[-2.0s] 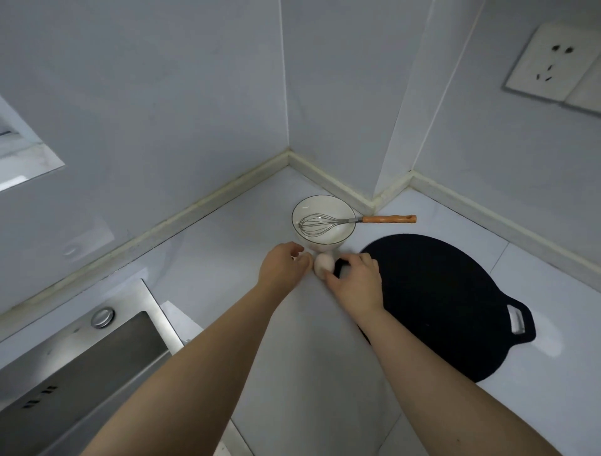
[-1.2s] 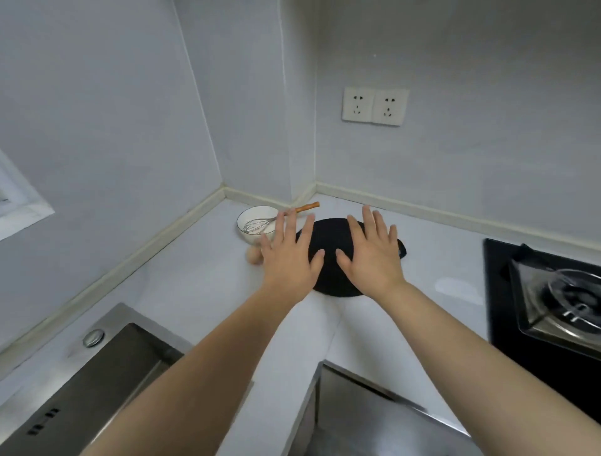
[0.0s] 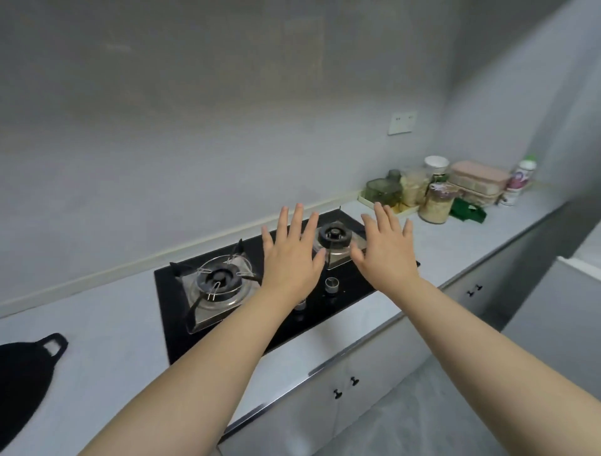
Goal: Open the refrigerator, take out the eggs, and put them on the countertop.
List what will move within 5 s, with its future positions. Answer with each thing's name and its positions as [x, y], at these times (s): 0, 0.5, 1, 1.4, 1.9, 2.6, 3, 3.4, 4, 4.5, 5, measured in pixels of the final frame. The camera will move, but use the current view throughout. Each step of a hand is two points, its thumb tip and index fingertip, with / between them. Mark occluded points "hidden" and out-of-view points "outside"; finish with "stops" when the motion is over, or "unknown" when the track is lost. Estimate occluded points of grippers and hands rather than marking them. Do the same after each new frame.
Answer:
left hand: [323, 244]/[314, 207] [431, 209]/[425, 180] [533, 189]/[536, 162] outside outside outside outside outside outside outside outside
right hand: [353, 241]/[365, 215] [455, 211]/[471, 187] [568, 194]/outside outside outside outside outside outside outside outside outside

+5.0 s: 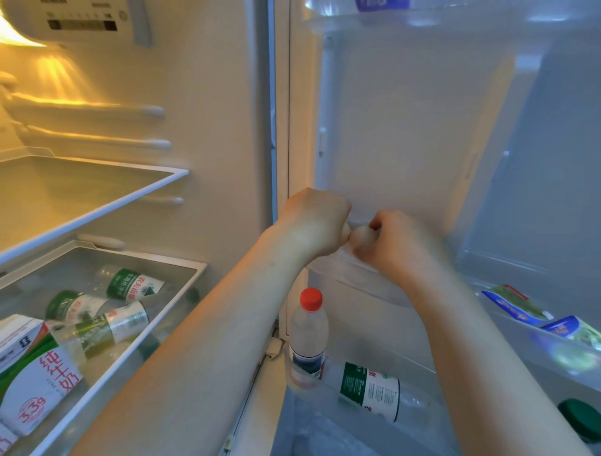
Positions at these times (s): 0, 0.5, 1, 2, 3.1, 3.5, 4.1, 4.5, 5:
light tan egg: [344, 232] [341, 233] [340, 216] [242, 220] hidden hidden hidden hidden hidden
cream egg: [362, 239] [363, 240] [370, 233] [298, 202] hidden hidden hidden hidden hidden
left hand: [340, 218]/[336, 217] [340, 225]/[346, 225] [349, 224]/[351, 200] [259, 226]/[235, 196] unknown
right hand: [359, 232]/[369, 232] [361, 229]/[369, 227] [362, 231]/[367, 217] [300, 209]/[297, 182] unknown

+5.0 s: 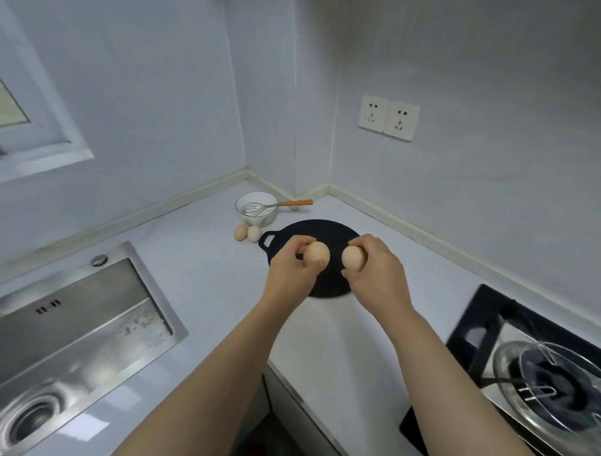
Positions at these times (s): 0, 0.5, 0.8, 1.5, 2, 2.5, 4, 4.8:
light tan egg: [316, 255] [239, 224] [226, 239] [235, 244] [239, 243] [239, 243] hidden hidden
cream egg: [353, 258] [269, 225] [252, 240] [251, 248] [252, 245] [252, 246] hidden hidden
left hand: [322, 259]/[318, 240] [242, 226]/[242, 215] [229, 241]/[227, 234] [236, 243]/[236, 238] [239, 240]/[238, 238] [238, 238]/[236, 237] outside unknown
right hand: [345, 268]/[349, 247] [264, 234]/[267, 219] [249, 244]/[251, 236] [253, 245]/[255, 245] [247, 243]/[257, 243] [247, 243]/[259, 239] outside unknown

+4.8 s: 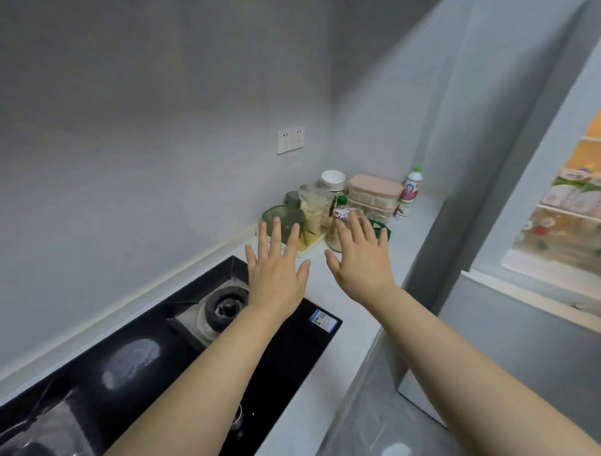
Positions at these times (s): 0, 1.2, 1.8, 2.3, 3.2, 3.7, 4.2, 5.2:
left hand: [307, 255]/[294, 219] [558, 224]/[558, 200] outside outside outside outside outside outside
right hand: [327, 247]/[339, 216] [577, 238]/outside outside outside outside outside outside outside

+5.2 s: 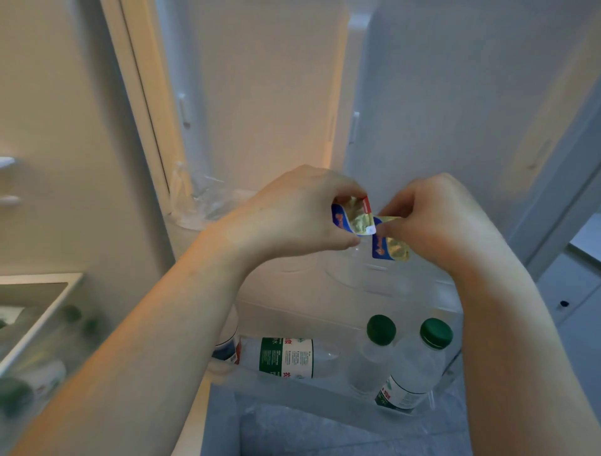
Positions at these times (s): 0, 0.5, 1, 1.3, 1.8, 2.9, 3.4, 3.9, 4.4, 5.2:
blue and gold butter packet: [354, 215] [290, 195] [174, 182] [69, 216] outside hidden hidden hidden hidden outside
blue and gold butter packet: [391, 240] [317, 199] [205, 183] [109, 218] outside hidden hidden hidden hidden outside
left hand: [358, 234]/[368, 203] [299, 219]/[304, 173] [188, 202]/[189, 153] [79, 237]/[49, 166] outside unknown
right hand: [375, 225]/[375, 222] [317, 182]/[315, 179] [210, 185]/[191, 163] [117, 219]/[79, 194] outside unknown

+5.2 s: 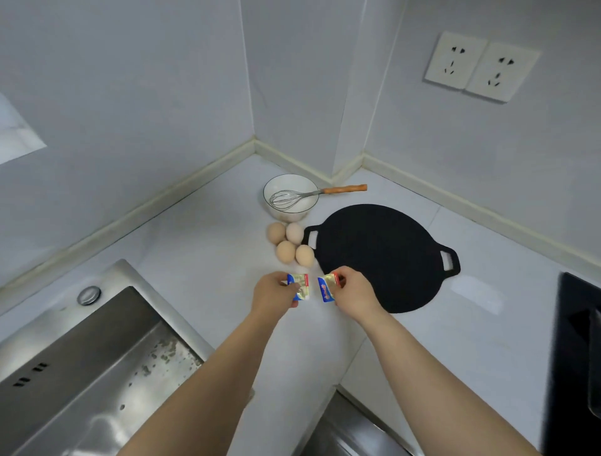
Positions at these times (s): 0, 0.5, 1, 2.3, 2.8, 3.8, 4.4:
blue and gold butter packet: [299, 286] [286, 270] [288, 269] [313, 322] hidden hidden hidden
blue and gold butter packet: [329, 287] [310, 278] [311, 276] [311, 281] [311, 281] hidden hidden
left hand: [293, 285]/[291, 279] [285, 277]/[283, 271] [290, 279]/[287, 269] outside unknown
right hand: [331, 285]/[329, 280] [312, 281]/[318, 272] [314, 279]/[321, 270] outside unknown

